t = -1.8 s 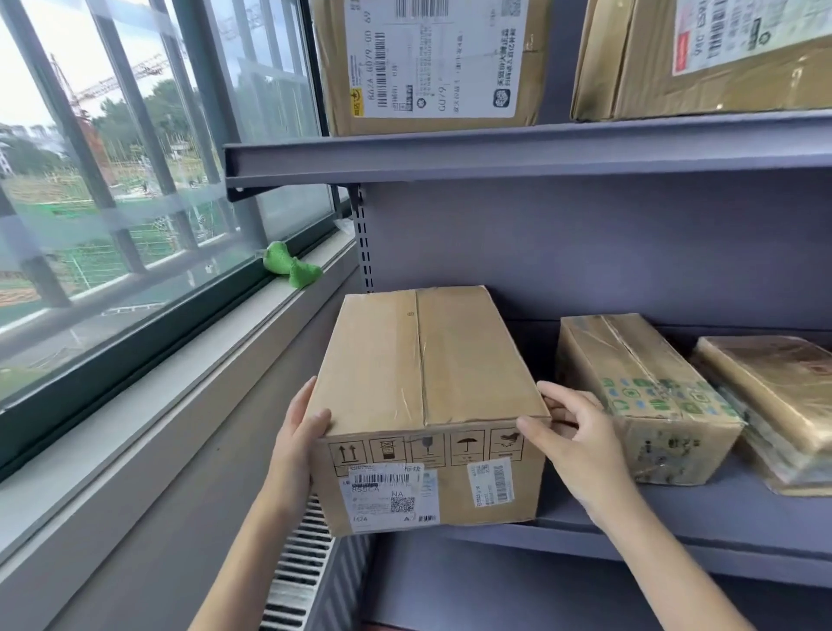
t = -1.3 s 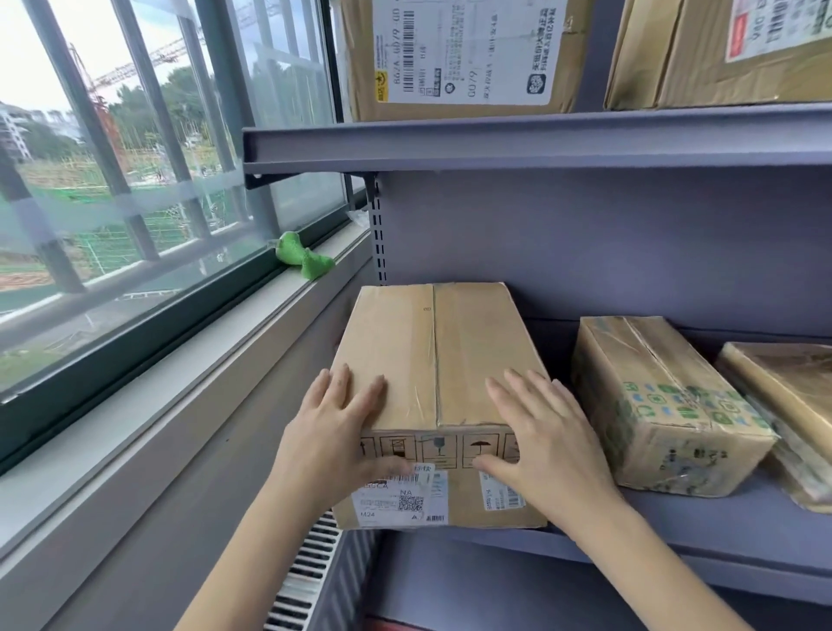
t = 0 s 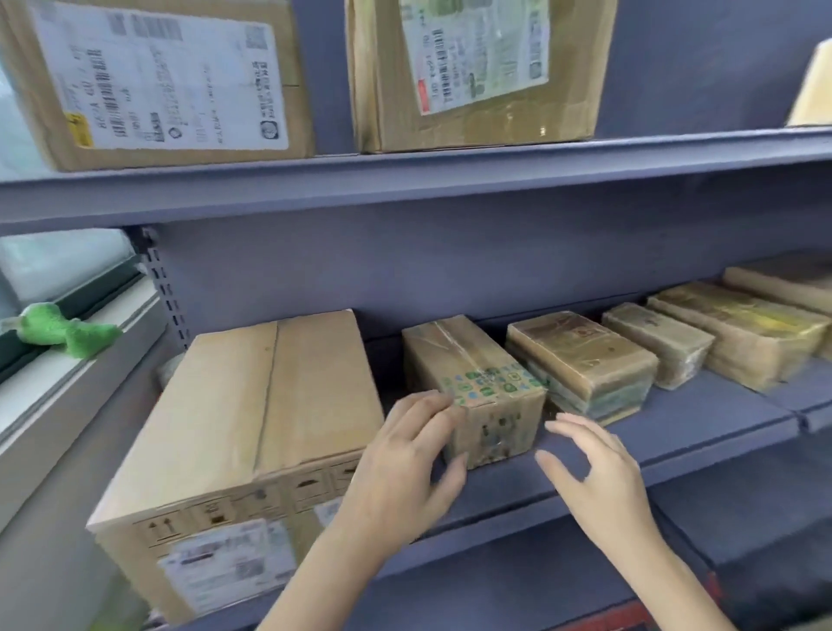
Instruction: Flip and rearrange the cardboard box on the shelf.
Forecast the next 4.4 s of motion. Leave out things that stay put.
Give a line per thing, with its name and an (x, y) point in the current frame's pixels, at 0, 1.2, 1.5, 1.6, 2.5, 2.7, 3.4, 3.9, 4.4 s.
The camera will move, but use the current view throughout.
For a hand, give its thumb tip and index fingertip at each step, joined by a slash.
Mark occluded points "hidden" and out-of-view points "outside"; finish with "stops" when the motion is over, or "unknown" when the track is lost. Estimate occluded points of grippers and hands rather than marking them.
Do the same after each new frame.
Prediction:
cardboard box with green and blue icons: (474, 386) (535, 377) (522, 381) (521, 378) (558, 387) (555, 400) (516, 388) (525, 392) (513, 410)
left hand: (461, 449)/(463, 410) (538, 361)/(501, 316) (530, 416)/(470, 371) (517, 429)/(435, 397) (463, 362)/(485, 363) (515, 380)/(468, 354) (540, 418)/(477, 357) (526, 430)/(495, 381) (546, 453)/(481, 394)
right hand: (536, 454)/(538, 424) (549, 359)/(557, 300) (535, 368)/(524, 285) (541, 357)/(534, 282) (672, 418)/(609, 326) (616, 389)/(615, 333) (593, 458)/(577, 439) (558, 450)/(555, 388) (542, 413)/(540, 380)

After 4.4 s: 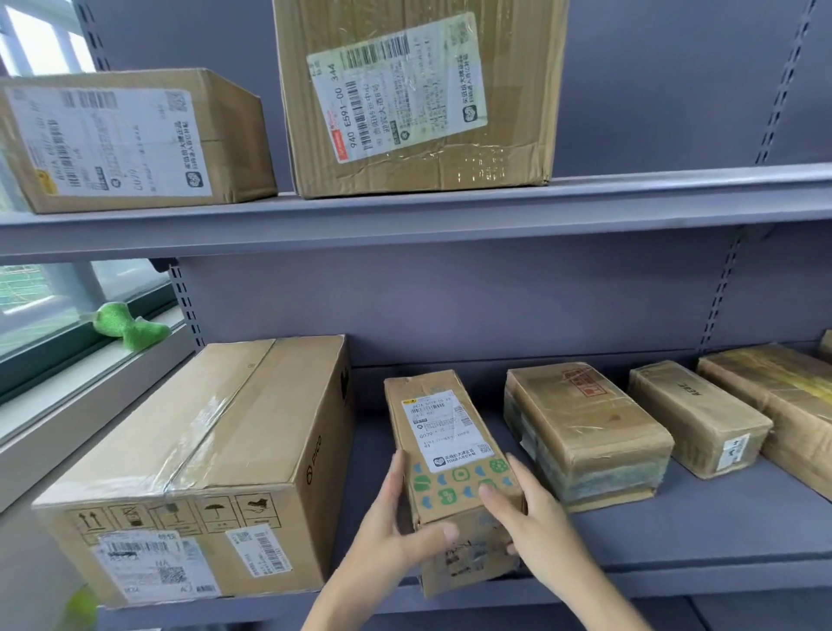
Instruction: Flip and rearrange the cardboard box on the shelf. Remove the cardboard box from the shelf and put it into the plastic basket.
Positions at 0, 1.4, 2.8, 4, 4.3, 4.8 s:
cardboard box with green and blue icons: (455, 471) (432, 440) stops
taped cardboard box with handwriting and red stamp: (588, 433) (599, 431) (660, 449) outside outside outside
left hand: (461, 531)/(412, 447) (572, 469)/(537, 430) (669, 489)/(586, 442) outside/(796, 512) outside outside
right hand: (471, 483)/(499, 442) (655, 453)/(676, 423) (729, 452)/(716, 445) outside outside outside

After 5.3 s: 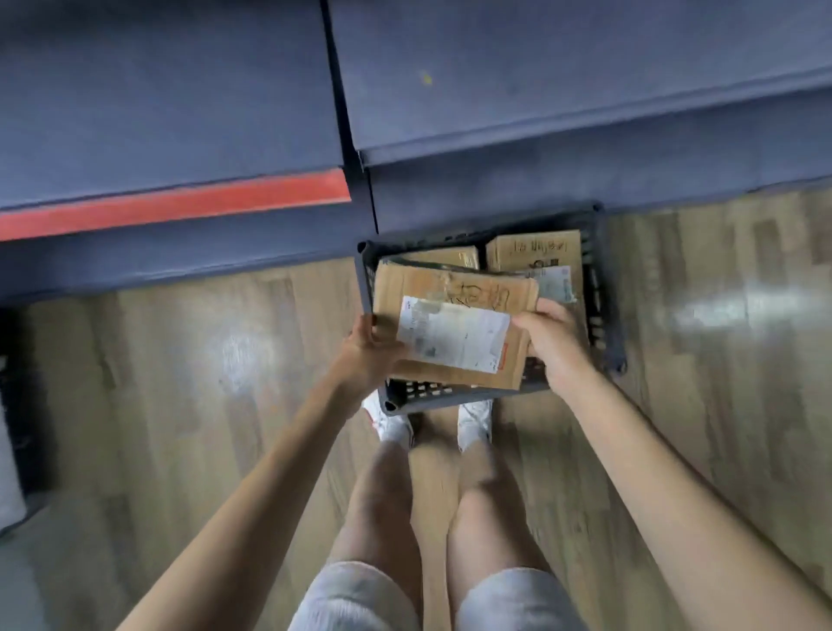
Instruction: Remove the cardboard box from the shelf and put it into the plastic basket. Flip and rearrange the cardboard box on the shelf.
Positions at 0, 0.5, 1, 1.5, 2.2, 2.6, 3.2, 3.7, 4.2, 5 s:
taped cardboard box with handwriting and red stamp: (452, 325) (444, 301) (439, 288) (439, 294) (439, 294) hidden hidden hidden hidden hidden
left hand: (409, 348)/(398, 332) (414, 316)/(414, 316) (411, 301)/(409, 298) (399, 290)/(401, 276) unknown
right hand: (508, 313)/(504, 304) (488, 299)/(478, 288) (478, 282)/(474, 272) (483, 277)/(480, 256) unknown

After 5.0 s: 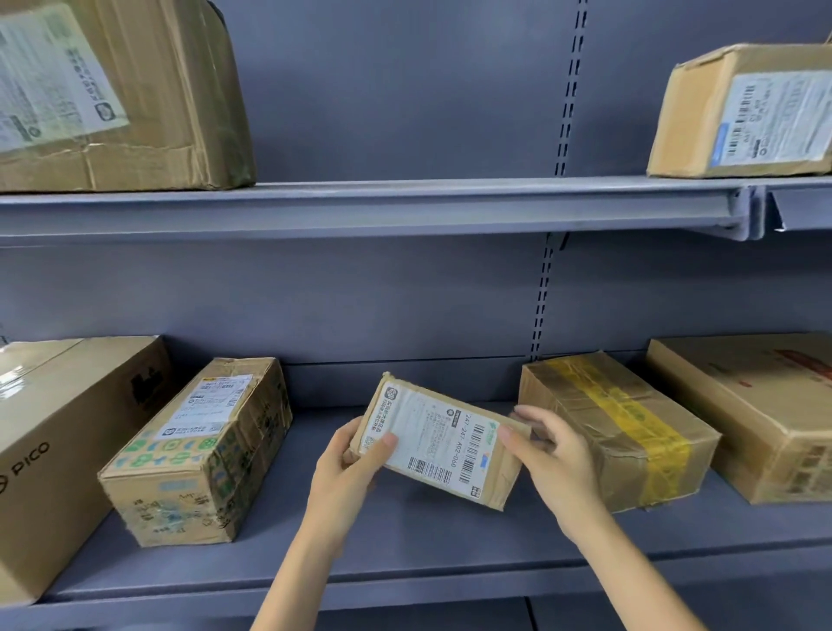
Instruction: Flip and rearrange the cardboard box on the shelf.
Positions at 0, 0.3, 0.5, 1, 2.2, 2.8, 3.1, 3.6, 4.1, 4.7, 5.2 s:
small narrow cardboard box: (442, 440) (425, 460) (411, 476) (393, 432) (385, 430) stops
cardboard box with yellow tape: (621, 427) (621, 427) (621, 427) (621, 427) (615, 412) (632, 393) (618, 428) (627, 458) (620, 470) (579, 417) (575, 397)
left hand: (395, 436)/(386, 419) (369, 468)/(367, 449) (350, 505)/(353, 469) (351, 466)/(339, 430) (584, 447)/(568, 385) (584, 408)/(567, 349) (544, 416)/(496, 375) (527, 397)/(522, 386) (539, 431)/(526, 382) (524, 428)/(528, 379) (502, 415)/(499, 365)
right hand: (500, 428)/(506, 404) (493, 440)/(498, 430) (470, 470)/(469, 444) (430, 470)/(438, 420) (673, 430)/(700, 363) (685, 413)/(744, 350) (725, 450)/(712, 442) (740, 492)/(719, 464) (743, 509)/(756, 448) (639, 435)/(664, 367) (626, 429)/(650, 377)

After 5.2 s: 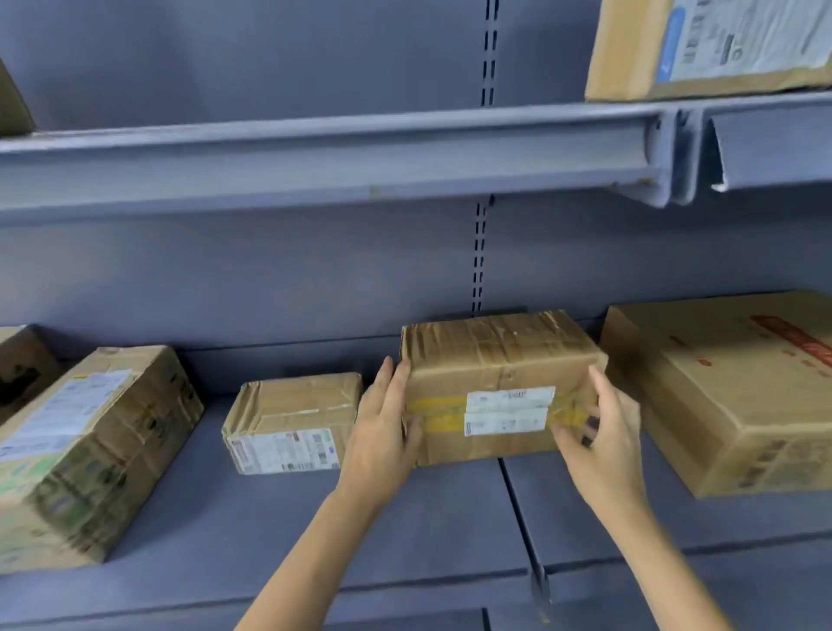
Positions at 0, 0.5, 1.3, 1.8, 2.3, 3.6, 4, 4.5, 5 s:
flat cardboard box with red logo: (728, 388) (728, 388) (728, 388) (728, 388) (728, 388) outside (796, 418) (775, 412) (747, 421)
left hand: (411, 413)/(407, 354) (430, 615)/(420, 515) outside outside outside outside outside/(830, 445) outside/(825, 531) (830, 519)/(786, 489)
right hand: (555, 425)/(587, 363) (671, 608)/(677, 523) outside outside outside outside outside outside outside

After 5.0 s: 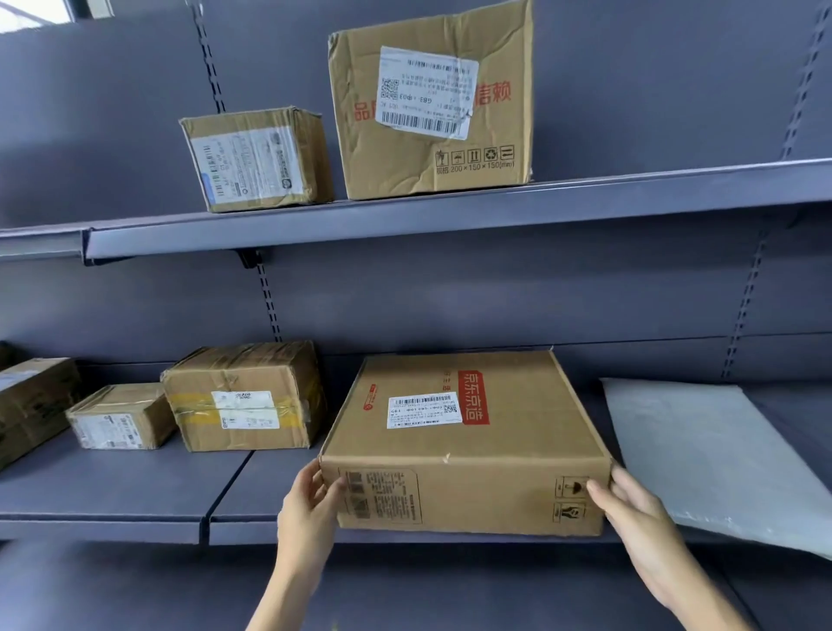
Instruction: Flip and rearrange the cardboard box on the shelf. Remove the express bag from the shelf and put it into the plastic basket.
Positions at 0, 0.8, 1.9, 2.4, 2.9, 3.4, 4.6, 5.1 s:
flat cardboard box with red logo: (464, 440) (453, 425) (394, 427) stops
white plastic express bag: (715, 458) (715, 458) (720, 452) (757, 460) outside (801, 553) outside outside
left hand: (341, 475)/(333, 456) (378, 530)/(374, 455) (687, 596)/(665, 483) (700, 565)/(707, 496) (781, 420)/(743, 411) (645, 435)/(579, 396) outside outside
right hand: (573, 481)/(571, 452) (547, 481)/(575, 413) (822, 613)/(779, 502) outside outside outside outside/(495, 630) outside

